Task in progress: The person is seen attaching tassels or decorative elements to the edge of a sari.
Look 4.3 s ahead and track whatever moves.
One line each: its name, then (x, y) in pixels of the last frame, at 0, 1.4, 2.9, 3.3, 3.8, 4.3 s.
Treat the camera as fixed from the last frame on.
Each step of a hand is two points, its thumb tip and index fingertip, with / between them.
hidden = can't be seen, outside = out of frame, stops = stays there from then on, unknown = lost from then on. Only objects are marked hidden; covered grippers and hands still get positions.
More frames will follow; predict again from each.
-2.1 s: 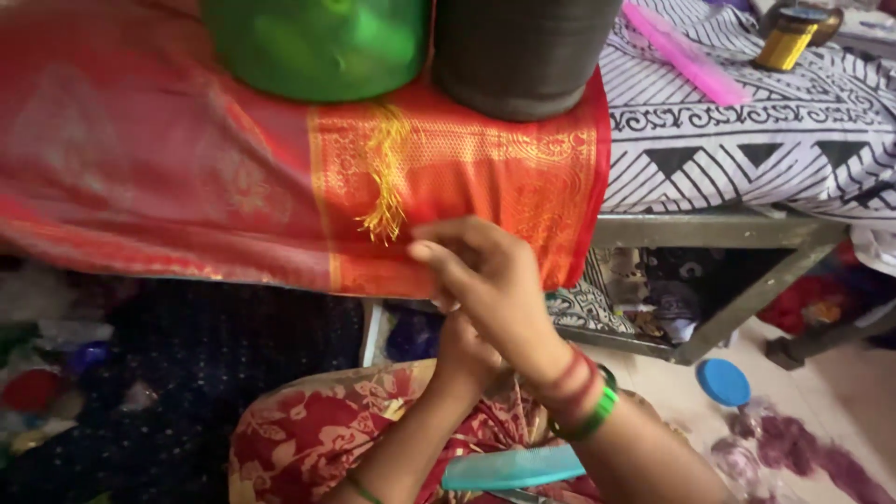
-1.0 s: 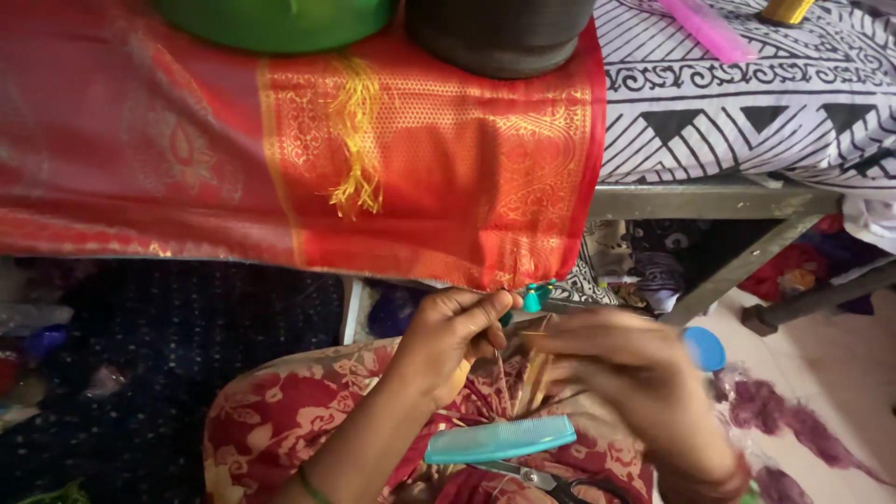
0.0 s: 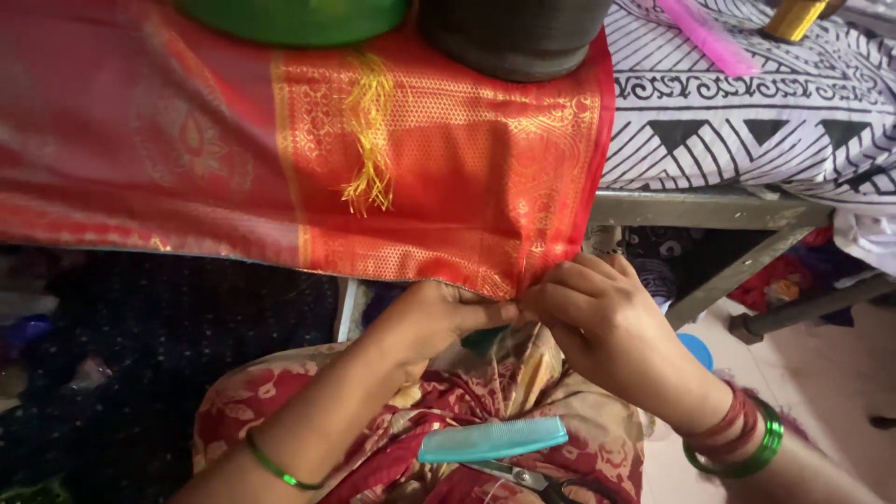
red and gold silk sari: (308, 161) (310, 139) (336, 139) (283, 141) (340, 155) (282, 154)
green silk thread bunch: (483, 337) (481, 337) hidden (486, 318) (491, 314) (497, 311)
left hand: (509, 308)/(520, 294) (488, 302)/(492, 293) (487, 300)/(481, 292) (476, 298)/(479, 286) (496, 307)/(491, 295) (485, 299)/(480, 289)
right hand: (545, 318)/(528, 305) (511, 303)/(504, 287) (495, 270)/(491, 268) (523, 298)/(516, 282) (507, 275)/(495, 271) (505, 288)/(504, 288)

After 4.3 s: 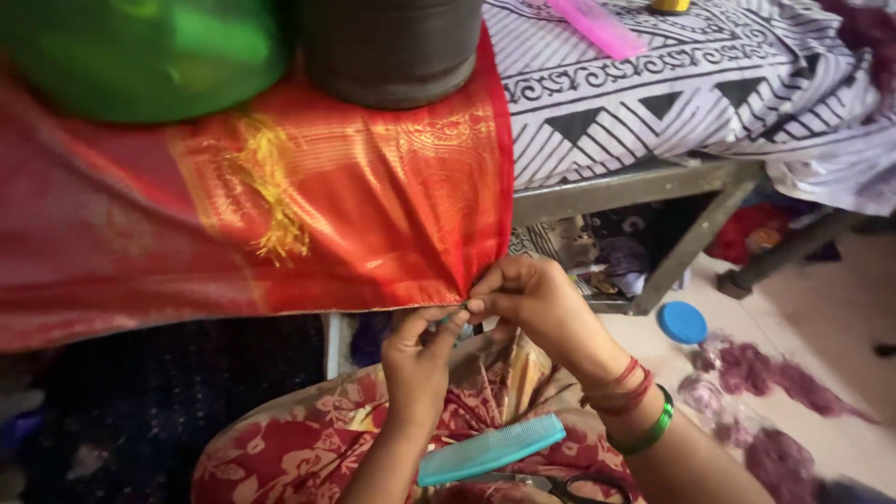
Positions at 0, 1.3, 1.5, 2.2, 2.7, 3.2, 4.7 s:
green silk thread bunch: (473, 325) (471, 315) (469, 320) (460, 340) (469, 332) (467, 307) (454, 329)
left hand: (461, 316)/(455, 307) (464, 313)/(460, 315) (474, 315)/(471, 311) (452, 317)/(451, 316) (462, 325)/(460, 324) (477, 338)/(470, 325) (443, 296)/(440, 299)
right hand: (476, 302)/(476, 302) (477, 303)/(478, 306) (487, 303)/(491, 298) (476, 327)/(448, 305) (484, 310)/(476, 299) (479, 320)/(481, 319) (473, 318)/(473, 302)

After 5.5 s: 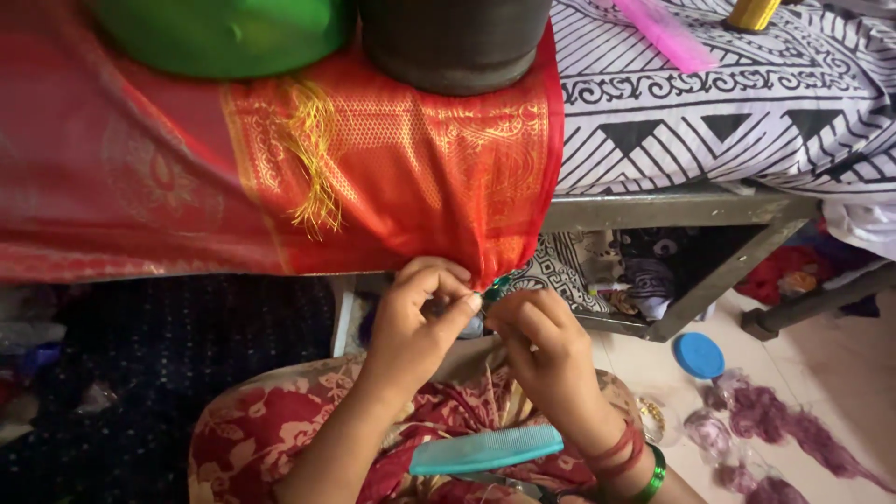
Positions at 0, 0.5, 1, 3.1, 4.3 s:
red and gold silk sari: (273, 182) (294, 178) (280, 186) (300, 182) (284, 180)
green silk thread bunch: (464, 342) (457, 346) hidden (481, 290) (467, 313)
black-handled scissors: (539, 493) (539, 493) (539, 493) outside (633, 358)
left hand: (473, 299)/(467, 297) (472, 306)/(469, 303) (471, 314)/(460, 307) (470, 297)/(467, 301) (476, 287)/(484, 283)
right hand: (508, 324)/(498, 312) (495, 306)/(492, 272) (486, 315)/(478, 295) outside (662, 434)/(675, 386)

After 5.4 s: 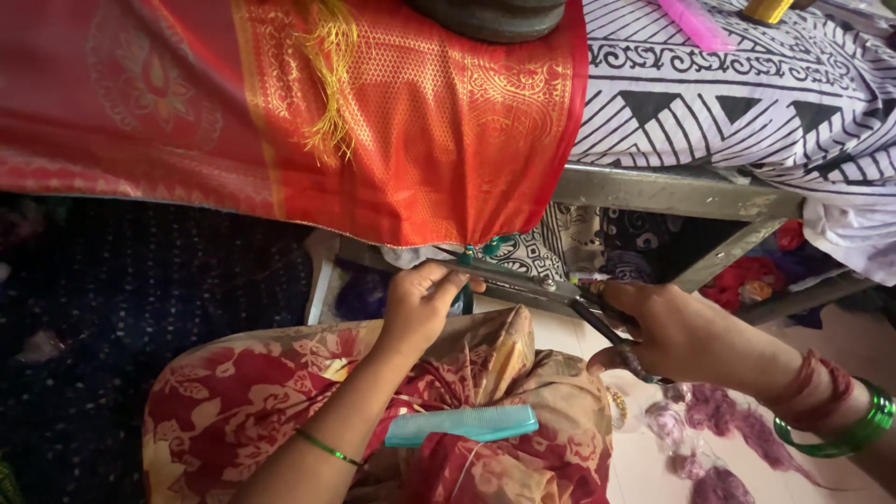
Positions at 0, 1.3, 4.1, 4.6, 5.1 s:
red and gold silk sari: (280, 119) (262, 155) (415, 97) (410, 123) (421, 153)
green silk thread bunch: (462, 291) (442, 286) (540, 323) stops
black-handled scissors: (574, 301) hidden (523, 375) stops
bundle of gold threads: (330, 81) (330, 81) (330, 81) (397, 117) (248, 112)
left hand: (464, 273)/(474, 279) (418, 281)/(414, 264) outside (367, 35)/(390, 42) (188, 95)/(209, 70)
right hand: (588, 364)/(599, 308) (455, 321)/(450, 309) outside unknown

